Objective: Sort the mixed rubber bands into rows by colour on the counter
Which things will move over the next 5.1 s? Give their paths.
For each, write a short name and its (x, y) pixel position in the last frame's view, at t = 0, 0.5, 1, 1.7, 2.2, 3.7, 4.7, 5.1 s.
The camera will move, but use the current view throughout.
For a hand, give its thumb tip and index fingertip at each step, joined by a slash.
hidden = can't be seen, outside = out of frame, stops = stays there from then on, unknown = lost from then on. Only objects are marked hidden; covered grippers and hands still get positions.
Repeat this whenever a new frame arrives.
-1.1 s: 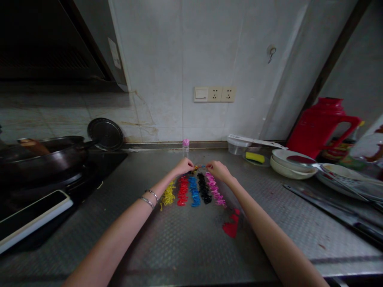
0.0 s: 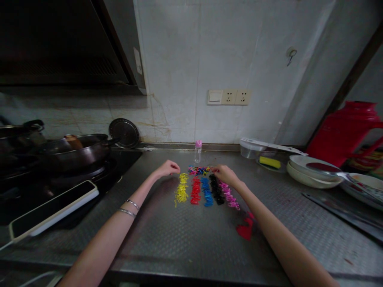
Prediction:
yellow rubber band: hidden hidden (207, 169) (206, 169) (185, 174) hidden hidden hidden
yellow rubber band: hidden hidden hidden hidden hidden (209, 169) (185, 173) (181, 174)
left hand: (181, 172)/(180, 172) (182, 167)/(181, 171) (176, 165)/(176, 170) (175, 165)/(176, 171) (175, 166)/(176, 171) (205, 171)/(206, 172) (184, 173)/(185, 173) (180, 173)/(181, 173)
right hand: (216, 172)/(211, 172) (216, 172)/(212, 172) (210, 173)/(206, 171) (207, 170)/(206, 171) (188, 176)/(186, 175) (228, 174)/(226, 176) (226, 175)/(225, 177) (223, 174)/(221, 173)

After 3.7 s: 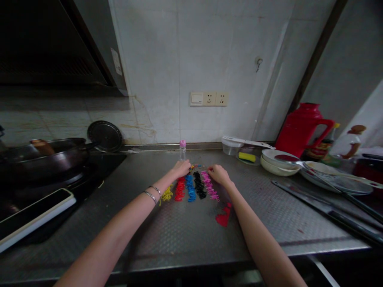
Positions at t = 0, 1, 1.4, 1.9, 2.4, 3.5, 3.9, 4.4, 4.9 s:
yellow rubber band: (192, 167) (170, 173) (165, 174) hidden hidden hidden hidden hidden hidden
left hand: (189, 170)/(190, 170) (168, 173)/(169, 173) (164, 173)/(165, 173) (163, 174)/(164, 174) (163, 174)/(164, 174) (162, 175)/(164, 175) (162, 174)/(163, 175) (162, 174)/(163, 175) (166, 169)/(166, 168)
right hand: (209, 171)/(208, 173) (208, 172)/(207, 174) (205, 171)/(204, 171) (193, 171)/(191, 171) (193, 169)/(193, 171) (194, 167)/(193, 167) (194, 168)/(193, 168) (195, 167)/(195, 167) (188, 169)/(188, 169)

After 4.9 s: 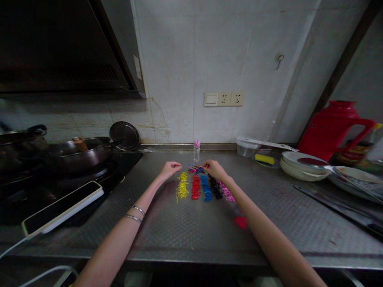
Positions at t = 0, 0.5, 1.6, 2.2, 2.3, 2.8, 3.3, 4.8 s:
yellow rubber band: (202, 167) (187, 173) (186, 172) hidden hidden hidden hidden hidden
left hand: (182, 168)/(182, 167) (184, 174)/(186, 175) (180, 172)/(181, 172) (181, 171)/(182, 171) (183, 172)/(185, 172) (194, 172)/(195, 173) (195, 169)/(196, 170) (178, 162)/(179, 164)
right hand: (203, 168)/(203, 168) (189, 174)/(188, 174) (188, 175)/(187, 174) (221, 167)/(219, 166) (222, 168)/(220, 167) (223, 168)/(221, 168) (225, 167)/(223, 167) (217, 167)/(215, 166)

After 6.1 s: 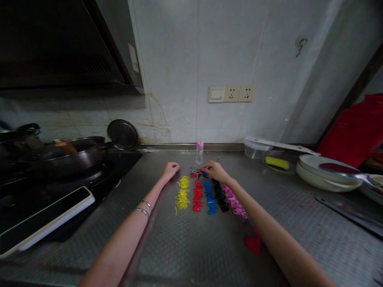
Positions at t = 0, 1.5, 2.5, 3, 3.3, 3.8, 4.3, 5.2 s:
pink rubber band: hidden hidden (194, 174) (193, 174) (191, 172) (195, 168) (202, 169) (222, 174)
left hand: (180, 166)/(181, 168) (180, 167)/(182, 169) (192, 173)/(195, 172) (191, 173)/(193, 173) (190, 172)/(191, 172) (194, 168)/(196, 169) (200, 170)/(201, 170) (200, 175)/(202, 175)
right hand: (203, 169)/(201, 169) (210, 169)/(208, 168) (225, 175)/(221, 173) (231, 173)/(226, 172) (227, 172)/(223, 172) (214, 169)/(211, 170) (204, 171)/(203, 172) (225, 172)/(222, 173)

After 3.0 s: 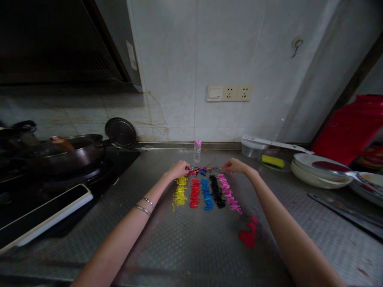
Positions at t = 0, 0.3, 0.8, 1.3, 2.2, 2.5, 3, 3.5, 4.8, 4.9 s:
pink rubber band: (191, 172) (189, 170) (193, 166) (199, 167) (219, 171) (220, 173) hidden hidden hidden hidden
left hand: (188, 171)/(191, 171) (188, 170)/(188, 170) (192, 166)/(193, 167) (197, 168)/(199, 168) (197, 173)/(199, 173) (197, 171)/(199, 173) (197, 170)/(198, 171) (197, 165)/(198, 165) (178, 160)/(180, 160) (178, 160)/(180, 160)
right hand: (227, 171)/(223, 170) (223, 170)/(220, 170) (211, 167)/(208, 168) (201, 169)/(200, 170) (222, 170)/(219, 171) (226, 174)/(221, 174) (228, 172)/(224, 171) (229, 170)/(226, 169) (218, 167)/(216, 165) (216, 167)/(214, 165)

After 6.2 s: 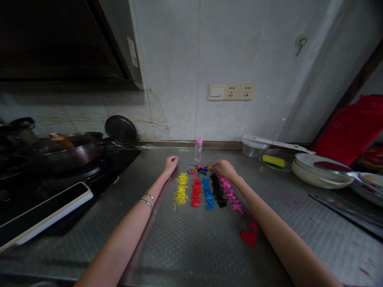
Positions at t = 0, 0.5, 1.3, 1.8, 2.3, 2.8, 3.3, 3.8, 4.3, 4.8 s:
blue rubber band: hidden hidden hidden hidden hidden (193, 166) (194, 165) (196, 165) (206, 174) hidden
left hand: (177, 159)/(180, 159) (178, 159)/(180, 159) (190, 173)/(190, 173) (189, 173)/(190, 173) (189, 168)/(190, 169) (192, 167)/(193, 169) (193, 166)/(194, 167) (196, 165)/(197, 166) (207, 176)/(208, 176) (204, 171)/(204, 173)
right hand: (216, 167)/(212, 167) (205, 170)/(200, 168) (203, 172)/(199, 171) (205, 170)/(201, 171) (205, 169)/(202, 171) (202, 170)/(199, 165) (202, 171)/(200, 171) (207, 167)/(204, 168) (215, 165)/(212, 165) (215, 167)/(213, 167)

